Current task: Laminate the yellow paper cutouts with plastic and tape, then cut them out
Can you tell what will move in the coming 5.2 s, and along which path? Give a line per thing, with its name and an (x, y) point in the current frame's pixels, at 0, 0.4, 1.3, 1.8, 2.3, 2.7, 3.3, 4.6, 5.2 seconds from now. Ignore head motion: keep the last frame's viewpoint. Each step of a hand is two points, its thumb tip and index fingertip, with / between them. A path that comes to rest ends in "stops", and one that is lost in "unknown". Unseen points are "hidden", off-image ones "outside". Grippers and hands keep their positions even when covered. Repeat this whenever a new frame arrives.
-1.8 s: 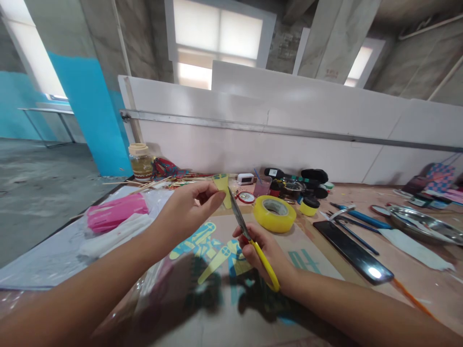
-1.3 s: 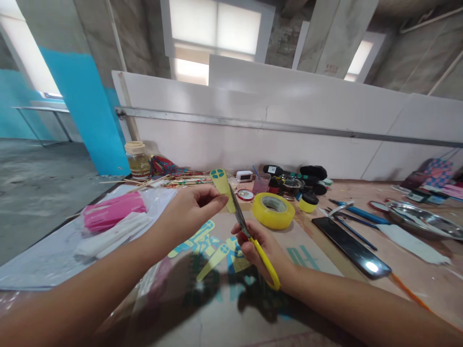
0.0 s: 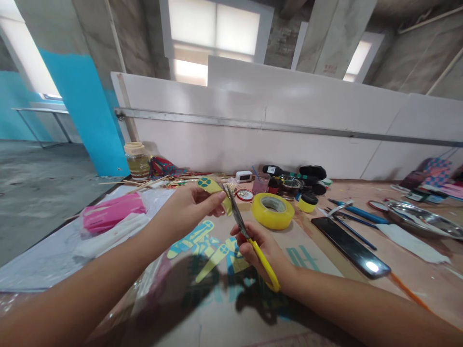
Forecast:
left hand: (228, 195)/(222, 212) (226, 194)/(221, 200) (223, 197)/(220, 200) (224, 195)/(220, 199) (223, 193)/(214, 195) (220, 191)/(209, 198) (222, 192)/(212, 196) (225, 191)/(222, 198) (224, 191)/(219, 199)

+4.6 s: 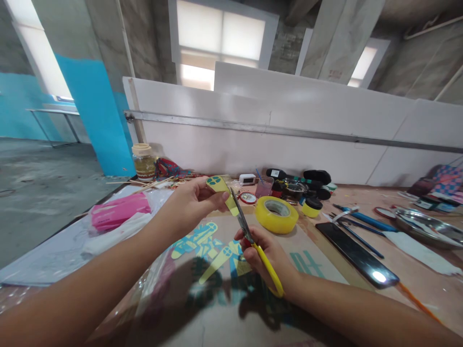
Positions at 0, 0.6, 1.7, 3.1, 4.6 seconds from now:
yellow paper cutout with blue flower: (225, 194) (223, 191) (229, 198) (233, 204) (235, 208)
left hand: (231, 193)/(227, 200) (231, 194)/(225, 201) (236, 202)/(233, 217) (239, 211)/(238, 225) (236, 203)/(226, 214)
right hand: (240, 249)/(236, 243) (239, 250)/(235, 244) (247, 252)/(236, 242) (248, 251)/(237, 241) (252, 252)/(236, 241)

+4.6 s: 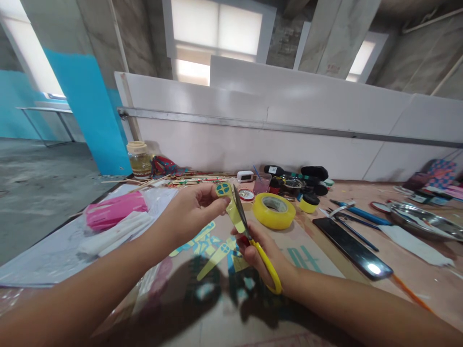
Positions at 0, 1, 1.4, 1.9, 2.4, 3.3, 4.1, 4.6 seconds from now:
scissors with yellow and red handles: (253, 241) (255, 241) (255, 240) (253, 240) (253, 241) (251, 242) (247, 237) (235, 244)
yellow paper cutout with blue flower: (231, 204) (234, 210) (235, 210) (235, 211) (235, 212) (235, 225) (237, 232) hidden
left hand: (232, 200)/(222, 211) (235, 204)/(226, 216) (233, 204)/(228, 215) (235, 204)/(228, 216) (233, 193)/(226, 206) (231, 203)/(221, 217) (229, 207)/(225, 179) (216, 212)/(212, 218)
right hand: (248, 249)/(233, 238) (247, 247)/(237, 240) (245, 246)/(235, 239) (242, 243)/(238, 242) (241, 245)/(235, 241) (242, 247)/(235, 240) (236, 242)/(234, 227) (234, 253)/(225, 233)

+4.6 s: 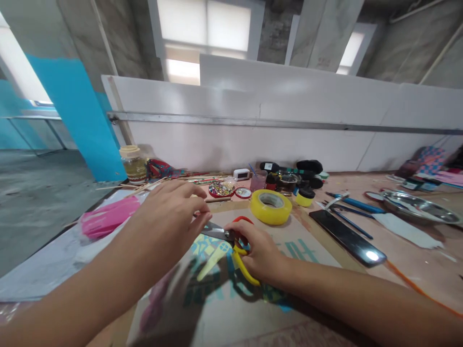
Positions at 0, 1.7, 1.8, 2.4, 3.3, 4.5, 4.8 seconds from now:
scissors with yellow and red handles: (233, 242) (251, 223) (253, 219) (256, 217) (253, 220) (260, 217) (258, 220)
yellow paper cutout with blue flower: hidden (239, 215) (241, 214) (237, 225) (231, 225) (229, 218) (229, 227)
left hand: (212, 212)/(209, 218) (211, 180)/(212, 189) unknown
right hand: (233, 251)/(223, 231) (235, 229)/(240, 214) (236, 227)/(242, 212) (237, 223)/(241, 209) (236, 228)/(239, 214) (245, 223)/(246, 213) (239, 225)/(245, 214)

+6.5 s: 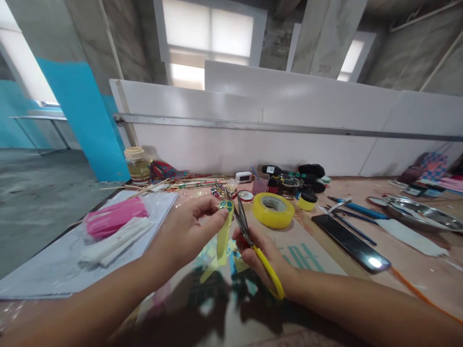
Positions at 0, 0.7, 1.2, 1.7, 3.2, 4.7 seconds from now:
yellow paper cutout with blue flower: (224, 231) (225, 236) (219, 235) (213, 235) (217, 213) (219, 217)
left hand: (225, 210)/(216, 224) (229, 217)/(219, 230) (224, 216)/(213, 230) (224, 216)/(213, 226) (219, 204)/(212, 214) (216, 209)/(208, 221)
right hand: (241, 252)/(234, 240) (241, 250)/(235, 241) (239, 252)/(235, 242) (236, 254)/(234, 243) (230, 253)/(232, 244) (231, 256)/(231, 244)

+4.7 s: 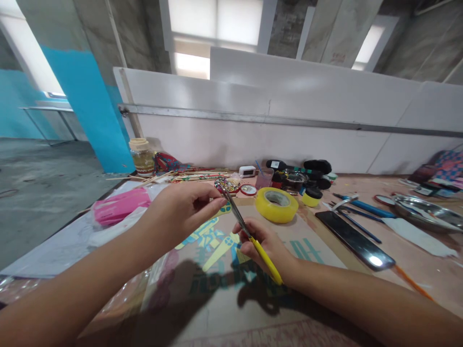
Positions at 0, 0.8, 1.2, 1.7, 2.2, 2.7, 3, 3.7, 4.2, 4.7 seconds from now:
scissors with yellow and red handles: (251, 238) (254, 227) (260, 216) (265, 209) (258, 235) stops
yellow paper cutout with blue flower: (224, 208) hidden hidden (242, 198) (222, 182) (227, 197) (224, 199) (225, 199) (222, 194) (220, 192)
left hand: (221, 200)/(212, 212) (227, 227)/(228, 231) (215, 188)/(215, 181) (248, 198)/(238, 209) (234, 188)/(227, 205) (240, 198)/(235, 215) (243, 198)/(241, 214) (242, 199)/(240, 213) (242, 196)/(234, 212) (236, 199)/(225, 215)
right hand: (235, 247)/(235, 236) (231, 244)/(238, 220) (241, 224)/(248, 208) (247, 212)/(250, 206) (252, 244)/(239, 232) (252, 239)/(240, 230) (251, 238)/(240, 230) (253, 236)/(239, 229) (249, 238)/(239, 230) (244, 240)/(239, 234)

